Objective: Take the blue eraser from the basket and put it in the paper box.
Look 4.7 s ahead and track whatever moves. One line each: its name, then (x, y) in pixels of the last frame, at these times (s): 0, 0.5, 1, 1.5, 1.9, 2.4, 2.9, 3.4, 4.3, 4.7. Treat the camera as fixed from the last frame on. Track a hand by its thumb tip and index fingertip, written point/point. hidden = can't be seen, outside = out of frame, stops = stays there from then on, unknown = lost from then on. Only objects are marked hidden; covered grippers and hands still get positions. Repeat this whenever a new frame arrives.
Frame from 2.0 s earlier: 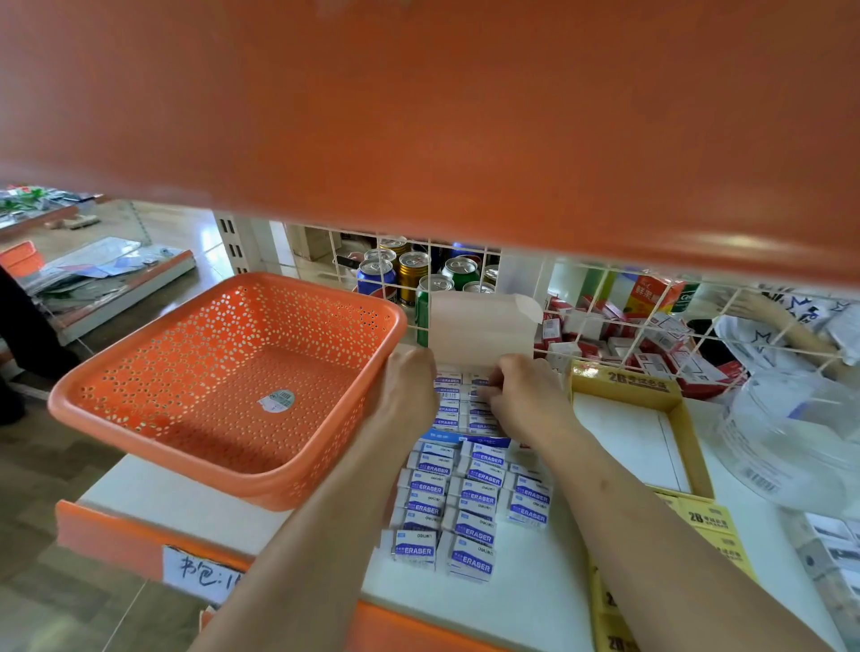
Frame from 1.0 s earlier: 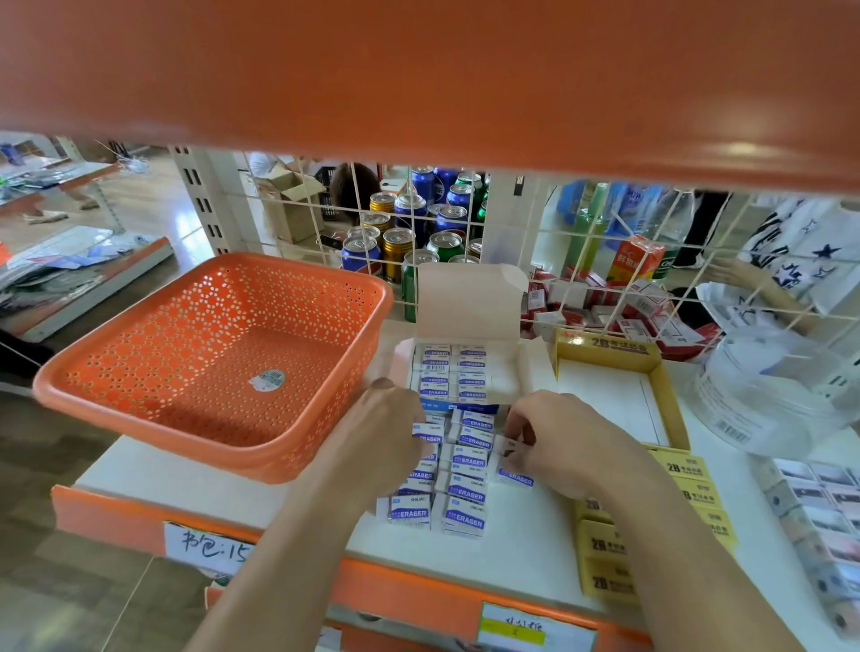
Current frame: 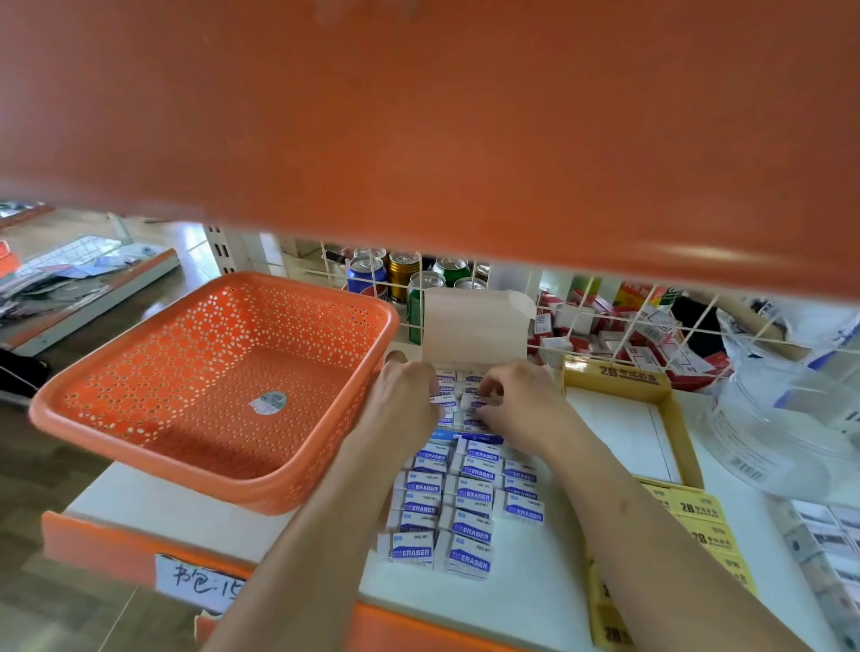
blue and white eraser: (482, 452) (482, 452) (482, 452) (474, 452) (486, 409) (475, 414) (473, 413) (475, 415) hidden hidden
blue and white eraser: hidden hidden hidden (432, 481) (452, 409) (441, 413) (442, 412) (443, 413) hidden hidden
blue and white eraser: hidden hidden hidden hidden hidden hidden hidden hidden (443, 447) (447, 423)
left hand: (436, 401)/(435, 388) (421, 397)/(431, 386) (432, 453)/(434, 439) (434, 479)/(430, 467) (453, 404)/(454, 403) (440, 403)/(434, 388) (429, 400)/(435, 397) (435, 417)/(444, 421) (438, 441)/(438, 435) (437, 409)/(445, 416)
right hand: (478, 402)/(477, 394) (475, 400)/(472, 390) (481, 453)/(491, 450) (470, 458)/(468, 440) (485, 414)/(481, 396) (479, 415)/(482, 400) (465, 414)/(480, 409) (480, 419)/(485, 421) (477, 419)/(474, 419) (487, 416)/(474, 414)

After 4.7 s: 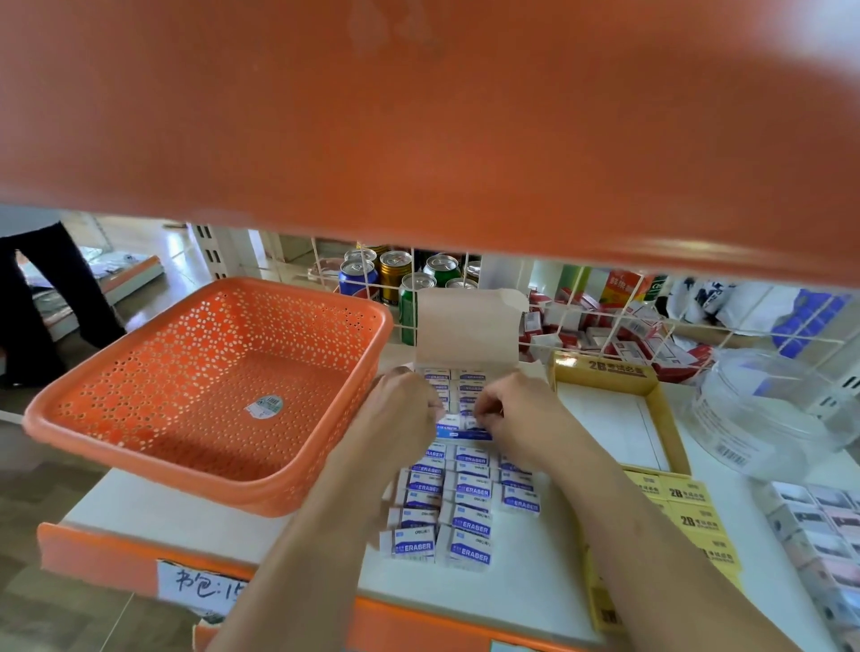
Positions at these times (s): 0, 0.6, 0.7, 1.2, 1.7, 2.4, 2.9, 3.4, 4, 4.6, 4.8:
blue and white eraser: hidden hidden hidden (514, 464) (514, 464) (509, 465) (507, 389) (500, 381) (501, 373) (503, 382) (503, 381)
blue and white eraser: hidden hidden hidden hidden hidden (471, 483) (470, 386) (468, 377) stops
left hand: (433, 407)/(440, 413) (430, 407)/(427, 415) (427, 406)/(427, 413) (418, 405)/(420, 409) (433, 399)/(419, 391) (471, 489)/(459, 472) (470, 380)/(465, 378) (456, 372)/(459, 375) (465, 370)/(467, 376) (462, 377)/(467, 382) (460, 383)/(464, 379)
right hand: (481, 413)/(469, 410) (489, 409)/(476, 414) (485, 409)/(476, 412) (469, 415)/(474, 408) (477, 398)/(470, 402) (524, 501)/(519, 486) (516, 391)/(515, 388) (501, 384)/(497, 376) (505, 379)/(492, 356) (518, 375)/(511, 373) (518, 363)/(513, 370)

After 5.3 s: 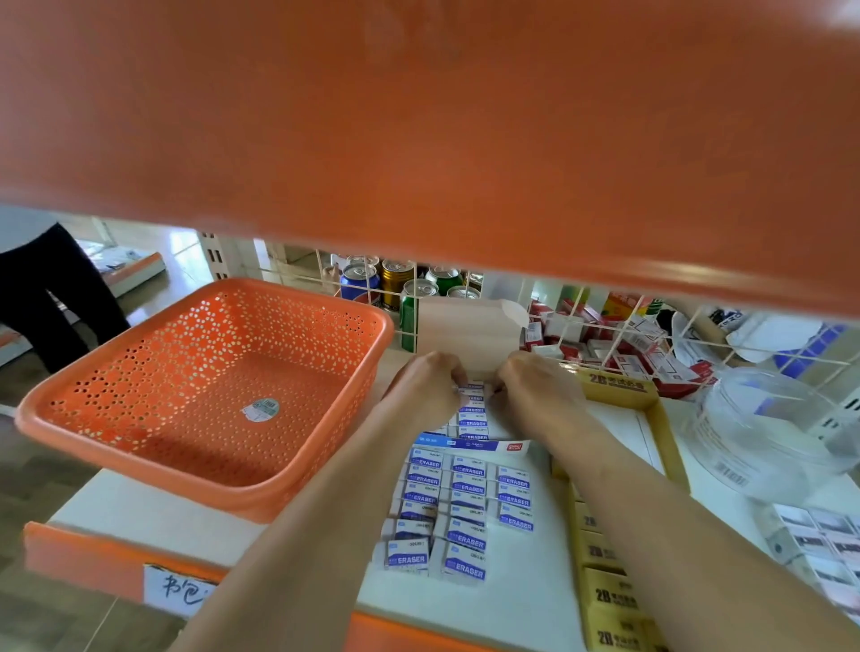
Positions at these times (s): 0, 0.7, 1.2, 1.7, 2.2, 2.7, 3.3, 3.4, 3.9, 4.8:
blue and white eraser: (513, 477) (513, 477) (505, 477) (507, 450) (493, 404) (499, 403) (499, 399) (501, 393) (525, 404) (512, 404)
blue and white eraser: hidden hidden (465, 500) (461, 491) (477, 414) (475, 397) (477, 401) (480, 400) (509, 404) hidden
left hand: (461, 392)/(465, 384) (466, 447)/(457, 464) (484, 522)/(477, 497) (483, 506)/(473, 490) (469, 412)/(472, 407) (471, 386)/(464, 404) (478, 391)/(477, 399) (481, 391)/(484, 397) (502, 388)/(496, 393) (474, 517)/(469, 493)
right hand: (497, 386)/(501, 387) (505, 450)/(501, 451) (516, 486)/(509, 476) (514, 451)/(509, 452) (505, 406)/(504, 416) (509, 413)/(512, 421) (506, 398)/(498, 398) (512, 397)/(503, 396) (523, 402)/(517, 398) (524, 514)/(512, 489)

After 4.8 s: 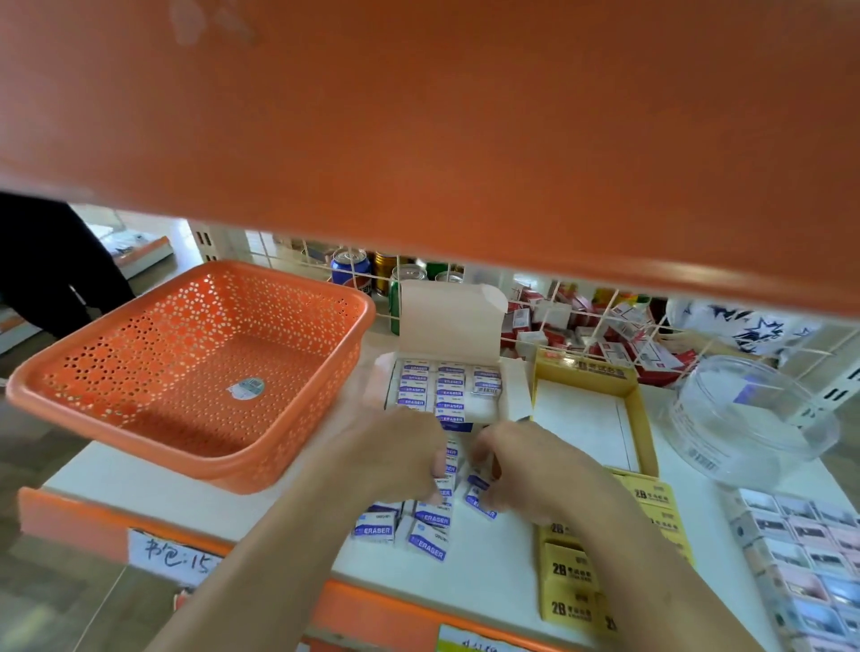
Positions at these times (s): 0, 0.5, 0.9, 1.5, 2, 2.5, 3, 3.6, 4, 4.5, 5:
blue and white eraser: (480, 479) (482, 417) (476, 391) (478, 387) (479, 391) (485, 388) hidden hidden hidden hidden hidden
blue and white eraser: hidden (449, 449) (456, 393) (448, 393) (448, 393) (448, 395) (490, 396) (484, 399) hidden hidden hidden
blue and white eraser: (481, 501) (481, 501) (481, 501) (481, 501) (481, 501) (477, 500) (479, 484) (503, 380) (482, 390) (484, 407) (481, 407)
left hand: (443, 493)/(441, 472) (449, 450)/(443, 449) (444, 386)/(454, 386) (443, 388)/(449, 390) (449, 388)/(447, 389) (453, 399)/(450, 382) (483, 383)/(486, 376) (472, 391)/(469, 411) (434, 375)/(436, 395) (439, 399)/(450, 402) (441, 399)/(445, 392)
right hand: (492, 492)/(483, 469) (483, 421)/(482, 419) (491, 390)/(480, 392) (484, 396)/(482, 392) (492, 411)/(471, 415) (477, 503)/(486, 477) (477, 484)/(486, 472) (504, 381)/(505, 379) (477, 391)/(480, 405) (497, 388)/(480, 392) (489, 386)/(479, 389)

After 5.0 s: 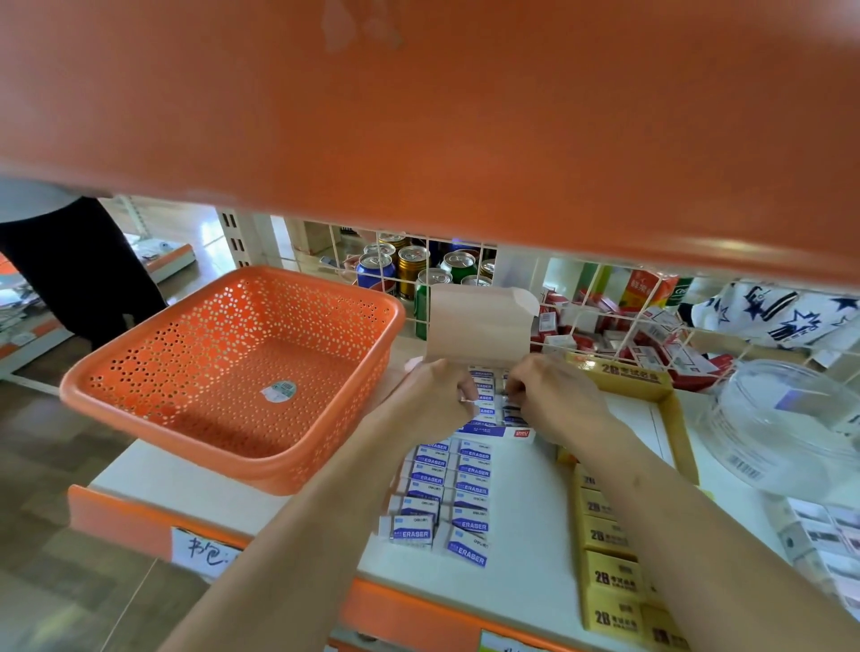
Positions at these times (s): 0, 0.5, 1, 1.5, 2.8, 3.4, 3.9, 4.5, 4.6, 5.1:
left hand: (472, 402)/(475, 396) (480, 395)/(483, 390) (484, 396)/(482, 390) (481, 402)/(502, 375) (477, 403)/(496, 361) (480, 398)/(490, 372) (484, 395)/(492, 369) (479, 391)/(482, 384) (477, 395)/(488, 373) (439, 420)/(449, 440)
right hand: (520, 390)/(509, 393) (521, 398)/(509, 396) (520, 396)/(507, 398) (514, 387)/(512, 379) (520, 400)/(507, 392) (516, 395)/(506, 392) (521, 401)/(505, 398) (516, 399)/(509, 401) (519, 395)/(508, 389) (463, 452)/(479, 451)

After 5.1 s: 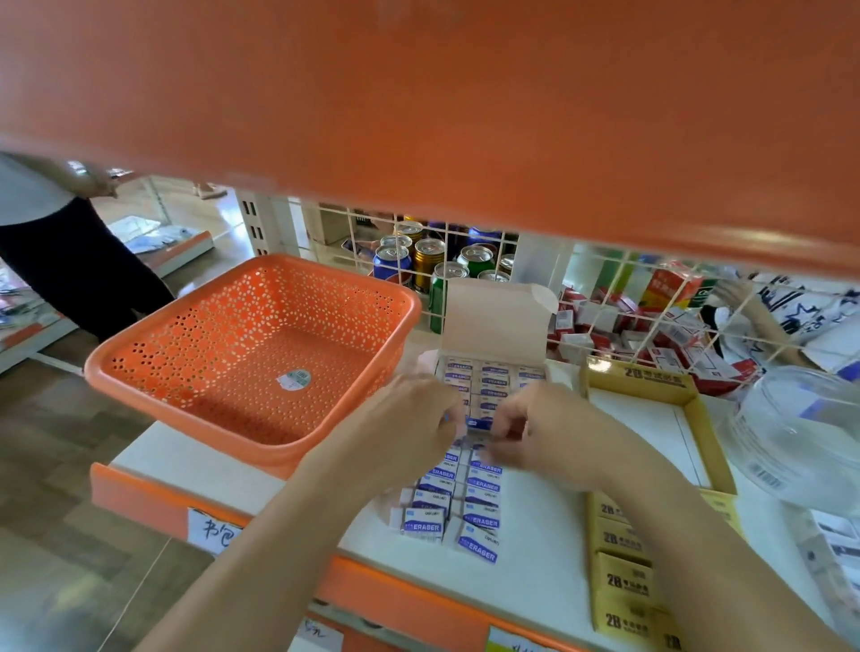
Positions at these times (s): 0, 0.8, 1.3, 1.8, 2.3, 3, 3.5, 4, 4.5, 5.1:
blue and white eraser: (458, 433) (469, 417) (512, 395) (538, 396) hidden hidden hidden hidden hidden hidden
blue and white eraser: hidden hidden hidden hidden hidden (469, 508) (532, 414) stops
blue and white eraser: hidden hidden hidden hidden hidden (432, 499) (440, 491) (449, 489) (483, 440) (504, 407)
left hand: (453, 415)/(462, 435) (479, 425)/(476, 408) (513, 402)/(516, 384) (535, 405)/(526, 392) (450, 422)/(452, 434) (441, 510)/(439, 484) (446, 499)/(446, 486) (453, 494)/(451, 484) (492, 446)/(485, 439) (510, 401)/(500, 404)
right hand: (476, 448)/(493, 448) (525, 396)/(532, 390) (529, 394)/(527, 382) (564, 382)/(543, 393) (483, 497)/(493, 474) (473, 515)/(476, 500) (532, 416)/(533, 418) (530, 402)/(521, 400) (539, 401)/(530, 401) (538, 409)/(529, 410)

